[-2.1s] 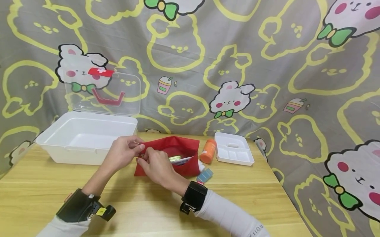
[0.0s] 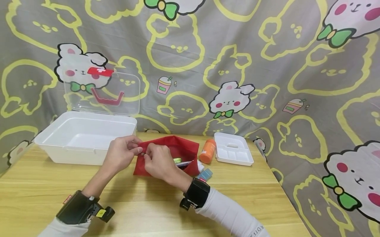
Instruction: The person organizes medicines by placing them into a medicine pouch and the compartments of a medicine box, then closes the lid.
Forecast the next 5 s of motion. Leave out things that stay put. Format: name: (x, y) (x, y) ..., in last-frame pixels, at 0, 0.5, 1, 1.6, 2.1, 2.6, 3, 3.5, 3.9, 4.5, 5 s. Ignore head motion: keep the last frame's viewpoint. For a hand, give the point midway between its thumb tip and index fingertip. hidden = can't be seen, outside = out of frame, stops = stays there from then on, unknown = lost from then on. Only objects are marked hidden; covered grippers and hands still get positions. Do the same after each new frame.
red zippered pouch: (167, 156) (161, 162) (161, 161) (155, 159) (155, 158) (157, 157) (158, 158) (157, 160) stops
left hand: (140, 149) (135, 149) (133, 147) (125, 146) (122, 146) (123, 145) (124, 147) (124, 150) (125, 153) (124, 158) (124, 160)
right hand: (145, 157) (156, 156) (167, 155) (185, 152) (193, 151) (197, 151) (197, 153) (192, 153) (191, 156) (187, 162) (188, 163)

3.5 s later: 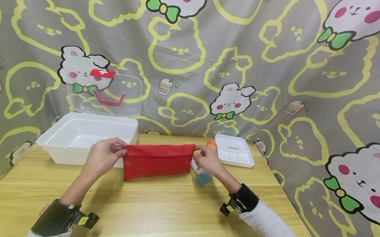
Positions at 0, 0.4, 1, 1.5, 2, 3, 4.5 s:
red zippered pouch: (158, 161) (158, 162) (157, 162) (157, 163) (150, 156) (123, 107) (92, 116)
left hand: (126, 151) (126, 154) (125, 159) (125, 161) (116, 150) (81, 84) (52, 99)
right hand: (193, 154) (192, 157) (188, 163) (189, 164) (184, 155) (162, 117) (126, 119)

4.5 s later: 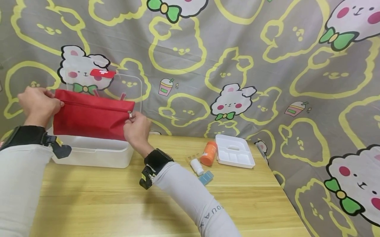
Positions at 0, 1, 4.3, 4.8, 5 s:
red zippered pouch: (93, 117) (91, 129) (92, 137) (98, 138) (98, 138)
left hand: (52, 99) (52, 116) unknown
right hand: (126, 119) (121, 126) (122, 134) (122, 130) (124, 126)

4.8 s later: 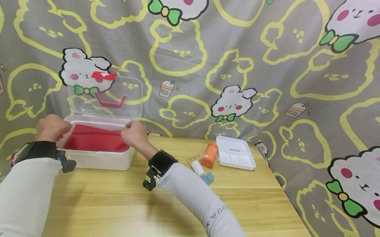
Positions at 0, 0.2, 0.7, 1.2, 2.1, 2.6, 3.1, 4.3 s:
right hand: (123, 132) (125, 127) (149, 124) (195, 122) (239, 145) (239, 150) (238, 148) (242, 152)

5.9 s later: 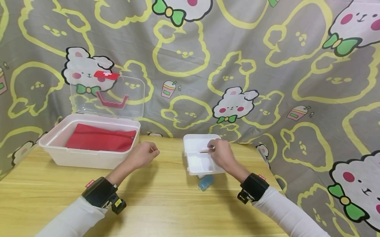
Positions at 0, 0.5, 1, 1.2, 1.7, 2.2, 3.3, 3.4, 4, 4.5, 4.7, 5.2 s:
white compartment tray: (204, 154) (183, 167) (171, 176) (168, 178) (166, 181) (167, 180) (170, 179) (170, 180) (172, 179) stops
left hand: (157, 153) (157, 149) (160, 155) (159, 159) (154, 164) (150, 168) (146, 175) (148, 175) (152, 172) stops
right hand: (211, 151) (190, 163) (180, 171) (176, 172) (174, 174) (173, 173) (171, 171) (171, 171) (173, 171) (174, 171) (174, 171) (191, 150)

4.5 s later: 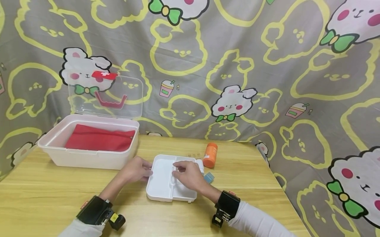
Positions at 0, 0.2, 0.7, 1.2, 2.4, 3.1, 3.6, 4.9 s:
orange medicine bottle: (210, 155) (210, 155) (210, 155) (210, 155) (211, 155) (211, 156) (211, 152) (197, 145)
right hand: (173, 170) (173, 170) (190, 149) (209, 140) (214, 149) (215, 149) (213, 146) (198, 141)

